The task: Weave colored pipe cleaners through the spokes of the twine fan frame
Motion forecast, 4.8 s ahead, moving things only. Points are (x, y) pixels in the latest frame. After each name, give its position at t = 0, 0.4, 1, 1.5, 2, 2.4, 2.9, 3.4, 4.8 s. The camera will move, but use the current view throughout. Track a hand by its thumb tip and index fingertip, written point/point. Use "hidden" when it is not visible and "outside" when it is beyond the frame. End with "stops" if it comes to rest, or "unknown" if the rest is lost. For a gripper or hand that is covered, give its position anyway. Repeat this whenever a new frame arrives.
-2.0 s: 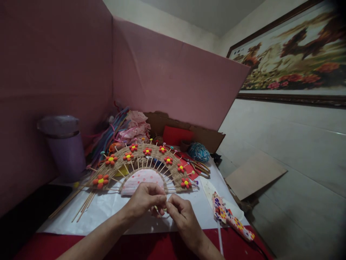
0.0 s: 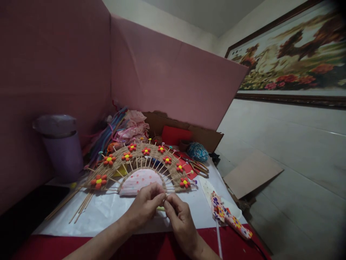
left hand: (168, 194)/(164, 199) (168, 196)/(166, 201) (169, 197)/(164, 201) (168, 194)/(164, 201) (167, 202)/(161, 204) (167, 198)/(161, 201) (165, 194)/(161, 196) (161, 203)/(159, 207) (168, 194)/(165, 201)

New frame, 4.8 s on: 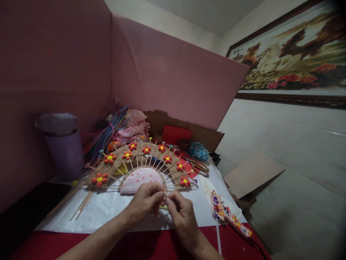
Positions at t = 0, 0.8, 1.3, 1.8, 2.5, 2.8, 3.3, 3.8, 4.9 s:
left hand: (168, 192)/(165, 199) (168, 195)/(164, 202) (167, 198)/(165, 203) (167, 198)/(162, 206) (161, 200)/(159, 207) (169, 198)/(165, 204) (164, 197)/(161, 205) (168, 197)/(168, 203) (169, 196)/(168, 196)

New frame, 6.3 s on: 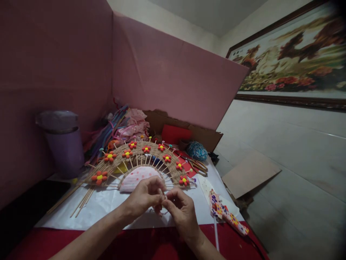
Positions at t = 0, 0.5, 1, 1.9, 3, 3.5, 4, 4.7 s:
left hand: (169, 198)/(165, 192) (169, 190)/(166, 193) (167, 186)/(162, 194) (168, 188)/(165, 195) (169, 191)/(166, 195) (167, 192)/(164, 199) (167, 192)/(163, 201) (168, 196)/(162, 203)
right hand: (163, 200)/(166, 201) (166, 198)/(164, 204) (167, 194)/(164, 201) (166, 197)/(166, 204) (168, 194)/(166, 194) (167, 194)/(166, 197) stops

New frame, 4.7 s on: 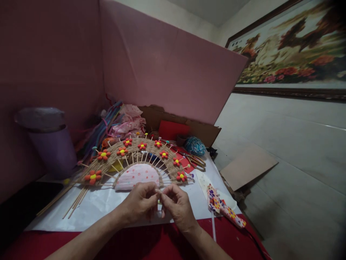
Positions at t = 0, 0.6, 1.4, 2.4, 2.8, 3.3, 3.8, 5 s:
left hand: (163, 194)/(157, 201) (165, 186)/(162, 193) (167, 188)/(163, 196) (163, 185)/(159, 195) (165, 192)/(158, 200) (166, 187)/(162, 197) (165, 187)/(160, 197) (167, 193)/(161, 197)
right hand: (160, 193)/(163, 197) (162, 188)/(163, 191) (166, 185)/(168, 189) (165, 189)/(166, 192) (163, 191)/(166, 194) stops

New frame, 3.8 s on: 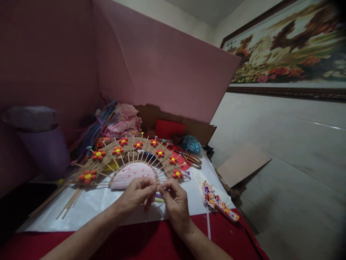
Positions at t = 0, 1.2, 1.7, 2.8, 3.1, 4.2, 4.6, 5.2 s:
pale pink pipe cleaner: (158, 188) (160, 191) (160, 191) (149, 180) (147, 178) (149, 181) stops
gold-handled scissors: (189, 157) (189, 157) (189, 157) (186, 154) (190, 153) (166, 192) stops
left hand: (161, 185)/(156, 195) (162, 190)/(157, 194) (164, 190)/(157, 194) (154, 176)/(152, 182) (153, 175)/(149, 180) (153, 178)/(153, 185) stops
right hand: (161, 188)/(161, 192) (161, 187)/(163, 192) (161, 184)/(164, 191) (188, 158)/(188, 155) (194, 157)/(193, 150) (165, 215)/(169, 192) (163, 213)/(167, 190) (164, 215)/(164, 193)

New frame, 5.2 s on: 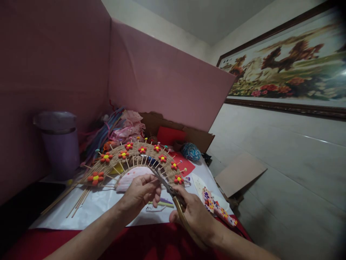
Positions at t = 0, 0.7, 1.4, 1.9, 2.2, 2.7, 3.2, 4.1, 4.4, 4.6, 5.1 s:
pale pink pipe cleaner: (158, 181) (161, 183) (157, 178) (160, 184) (158, 186) (161, 188) stops
gold-handled scissors: (171, 191) (191, 163) (187, 162) stops
left hand: (162, 181)/(161, 186) (163, 182)/(161, 188) (160, 177)/(157, 184) (161, 182)/(158, 190) (158, 187)/(156, 194) (162, 188)/(160, 196) (161, 192)/(158, 199) (162, 194)/(157, 204) (158, 195)/(154, 203) (159, 193)/(155, 202) (161, 193)/(157, 203)
right hand: (169, 215)/(169, 195) (189, 167)/(191, 164) (188, 158)/(186, 157) (161, 187)/(158, 190) (161, 188)/(157, 190) (163, 189)/(159, 191) (164, 192)/(161, 198) (163, 194)/(162, 202) stops

